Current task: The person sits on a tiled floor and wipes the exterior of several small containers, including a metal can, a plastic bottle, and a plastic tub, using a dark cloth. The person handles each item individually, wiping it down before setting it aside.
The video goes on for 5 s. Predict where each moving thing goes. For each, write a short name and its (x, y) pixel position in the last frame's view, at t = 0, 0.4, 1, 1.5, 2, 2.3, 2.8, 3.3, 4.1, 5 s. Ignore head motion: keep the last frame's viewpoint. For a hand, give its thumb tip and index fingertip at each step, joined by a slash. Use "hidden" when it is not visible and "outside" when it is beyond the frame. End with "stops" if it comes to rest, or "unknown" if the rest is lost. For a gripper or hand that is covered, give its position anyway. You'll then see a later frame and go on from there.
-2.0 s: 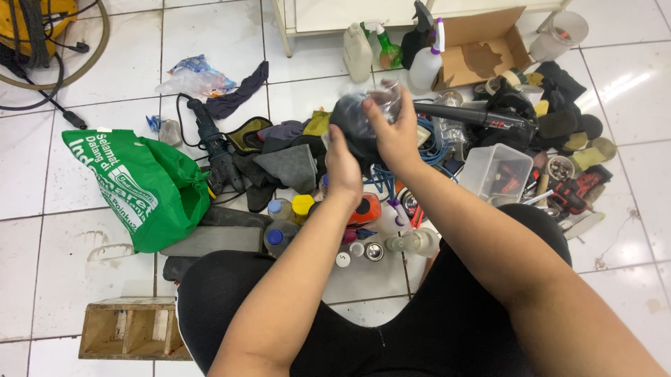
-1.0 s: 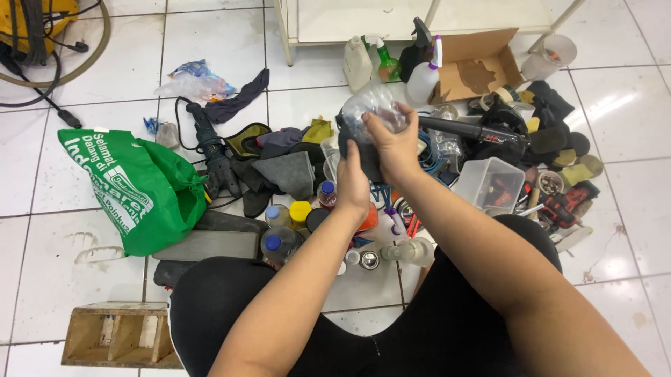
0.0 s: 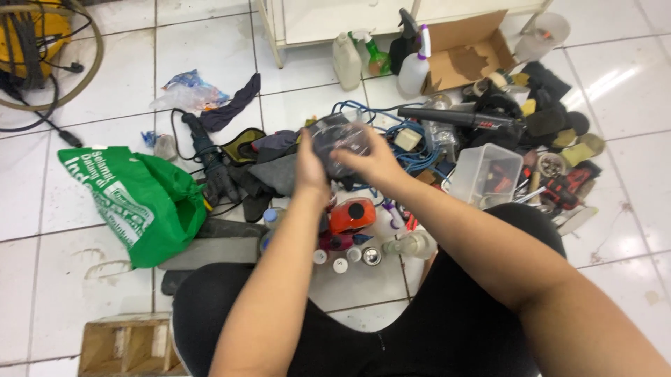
dark cloth: (327, 149) (331, 136) (322, 118) (327, 131) (329, 129) (315, 129) (262, 150) (234, 171) (255, 158) (294, 146)
clear cut-off plastic bottle bottom: (340, 141) (351, 122) (344, 125) (350, 120) (347, 122) (332, 147) (292, 158) (277, 177) (288, 177) (288, 177)
clear rectangular plastic tub: (346, 157) (346, 157) (346, 157) (346, 157) (346, 157) (346, 157) (346, 157) (346, 157) (346, 157) (348, 131)
left hand: (305, 124)/(332, 122) (319, 129)/(338, 124) (318, 127)/(330, 120) (311, 125)/(330, 127) (310, 123)/(323, 123) (289, 124)/(307, 131) (249, 151)/(253, 170) (226, 166)/(236, 187) (249, 156)/(257, 181) (277, 125)/(286, 138)
right hand: (324, 155)/(342, 126) (328, 133)/(349, 111) (327, 139)/(352, 110) (332, 138)/(358, 101) (332, 138)/(352, 101) (318, 163)/(326, 127) (290, 180)/(293, 138) (289, 191)/(276, 156) (297, 159)/(305, 141) (370, 134)/(375, 133)

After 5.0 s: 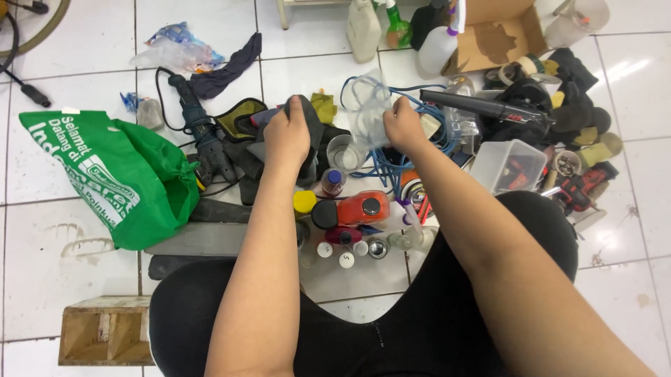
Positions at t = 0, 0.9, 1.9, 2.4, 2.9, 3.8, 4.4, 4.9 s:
dark cloth: (308, 124) (357, 147) (388, 113) (345, 93) (361, 137) (345, 130) (371, 178) (383, 180)
clear rectangular plastic tub: (367, 108) (380, 132) (430, 133) (378, 146) (390, 107) (380, 125) (375, 119) (372, 114)
left hand: (292, 98)/(298, 112) (350, 118)/(377, 116) (416, 162)/(413, 123) (347, 120)/(336, 89) (352, 136)/(363, 133) (349, 136)/(353, 134) (360, 132)/(375, 133) (364, 142)/(383, 139)
right hand: (390, 113)/(394, 111) (379, 143)/(389, 110) (378, 132)/(383, 106) (368, 134)/(375, 111) (412, 103)/(413, 78) (410, 122)/(412, 96) (393, 115)/(393, 97) (385, 116)/(395, 83)

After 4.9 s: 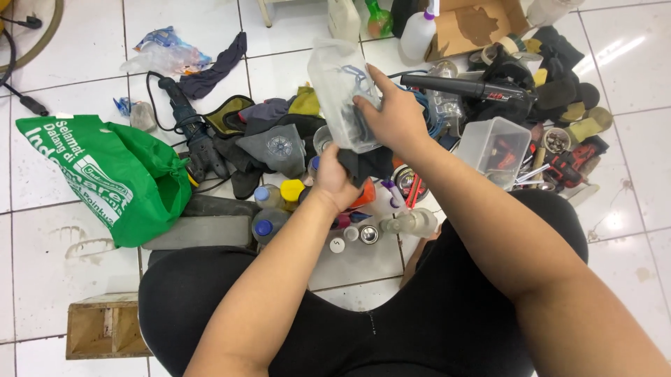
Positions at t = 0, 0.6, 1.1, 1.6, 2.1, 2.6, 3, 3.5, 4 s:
dark cloth: (365, 163) (364, 163) (295, 108) (254, 121) (247, 117) (243, 115) (274, 105) (295, 111) (290, 109)
clear rectangular plastic tub: (345, 96) (345, 101) (333, 103) (287, 107) (279, 99) (276, 99) (309, 96) (336, 107) (335, 110)
clear round measuring cup: (324, 139) (324, 139) (324, 139) (324, 139) (320, 130) (307, 70) (299, 21) (321, 110) (328, 106)
left hand: (343, 126)/(363, 123) (339, 125)/(362, 118) (313, 109)/(303, 112) (267, 115)/(257, 124) (259, 103)/(250, 112) (257, 106)/(248, 114) (287, 103)/(278, 103) (315, 110)/(314, 115) (285, 108)/(273, 121)
right hand: (359, 99)/(369, 66) (357, 101)/(367, 81) (358, 97)/(362, 88) (344, 160)/(340, 151) (345, 175)/(340, 166) (338, 119)/(339, 116) (349, 89)/(349, 84) (355, 132)/(363, 109) (368, 97)/(365, 95)

